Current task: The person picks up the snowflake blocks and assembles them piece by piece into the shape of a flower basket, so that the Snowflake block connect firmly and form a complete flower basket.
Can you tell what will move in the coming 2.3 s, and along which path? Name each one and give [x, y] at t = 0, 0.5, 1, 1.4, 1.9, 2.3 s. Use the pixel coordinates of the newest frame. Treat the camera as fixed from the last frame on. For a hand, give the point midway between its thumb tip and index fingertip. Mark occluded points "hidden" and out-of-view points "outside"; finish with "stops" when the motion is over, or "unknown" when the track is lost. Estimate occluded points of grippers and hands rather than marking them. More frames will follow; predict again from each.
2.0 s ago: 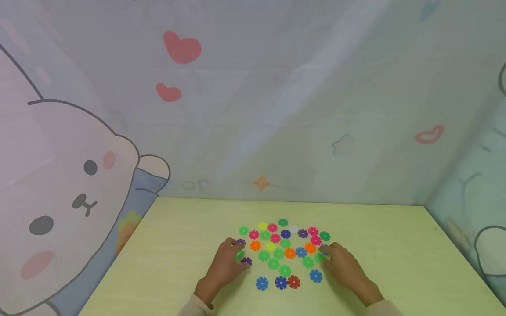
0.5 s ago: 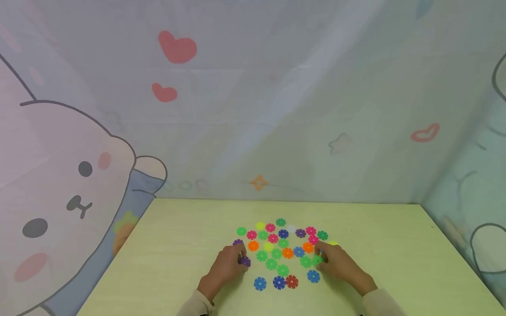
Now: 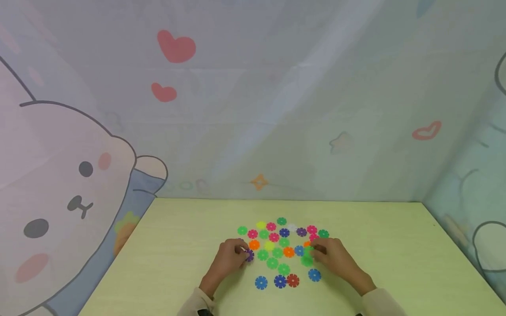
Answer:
purple snowflake block: [249, 255] [265, 254] [275, 254] stops
green snowflake block: [308, 252] [293, 253] [284, 253] stops
left hand: [248, 248] [262, 245] [272, 245] stops
right hand: [304, 247] [290, 248] [282, 249] stops

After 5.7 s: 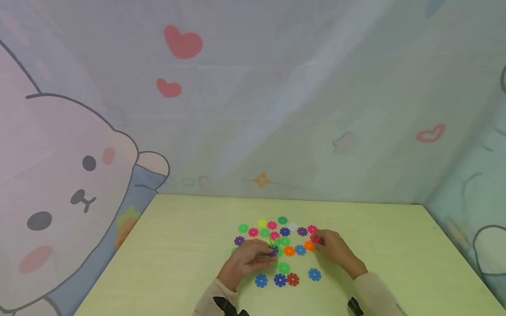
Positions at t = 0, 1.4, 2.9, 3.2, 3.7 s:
purple snowflake block: [274, 251] [282, 249] [279, 248] [280, 246] [288, 246]
orange snowflake block: [309, 246] [291, 244] [284, 240] [283, 240] [290, 239]
left hand: [270, 242] [278, 242] [275, 240] [277, 238] [270, 229]
right hand: [308, 239] [288, 242] [280, 237] [281, 232] [287, 231]

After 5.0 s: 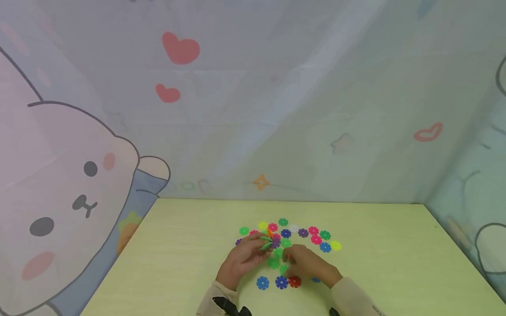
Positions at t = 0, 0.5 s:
green snowflake block: [285, 269] [287, 258]

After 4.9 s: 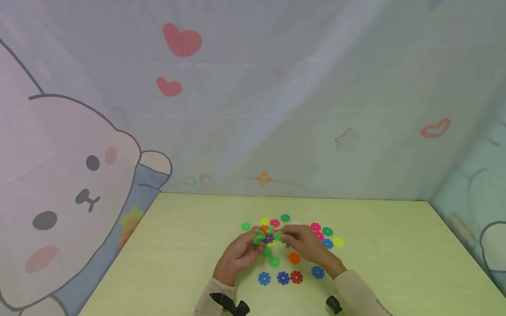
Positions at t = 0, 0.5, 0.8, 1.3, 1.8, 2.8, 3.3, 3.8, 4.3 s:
purple snowflake block: [268, 239] [271, 240] [271, 242] [262, 238] [261, 234] [265, 235] [265, 236] [265, 235] [259, 230]
green snowflake block: [259, 233] [262, 234] [263, 234] [254, 232] [252, 232] [255, 231] [254, 230] [256, 232] [249, 229]
orange snowflake block: [264, 229] [267, 231] [269, 231] [258, 228] [254, 226] [257, 226] [258, 226] [258, 227] [250, 224]
green snowflake block: [270, 230] [274, 232] [275, 233] hidden hidden hidden hidden hidden [255, 224]
green snowflake block: [279, 237] [279, 238] [278, 238] [269, 233] [268, 230] [270, 230] [269, 230] [270, 230] [264, 224]
green snowflake block: [274, 262] [274, 262] [274, 262] [274, 262] [274, 260] [273, 235] [272, 234] [273, 232] [268, 229]
right hand: [275, 233] [275, 234] [277, 236] [276, 238] [270, 255] [272, 234] [270, 234] [272, 233] [267, 243]

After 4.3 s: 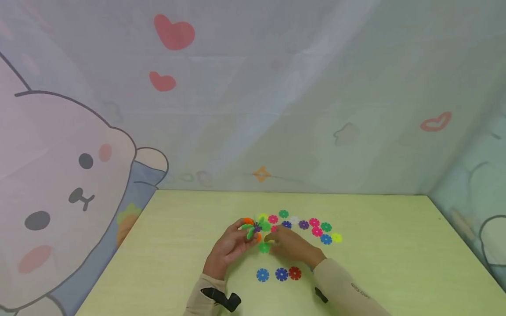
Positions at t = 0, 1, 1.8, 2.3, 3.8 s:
green snowflake block: [264, 248] [264, 249] [267, 226] stops
right hand: [266, 240] [263, 245] [267, 229] [267, 230] [281, 230]

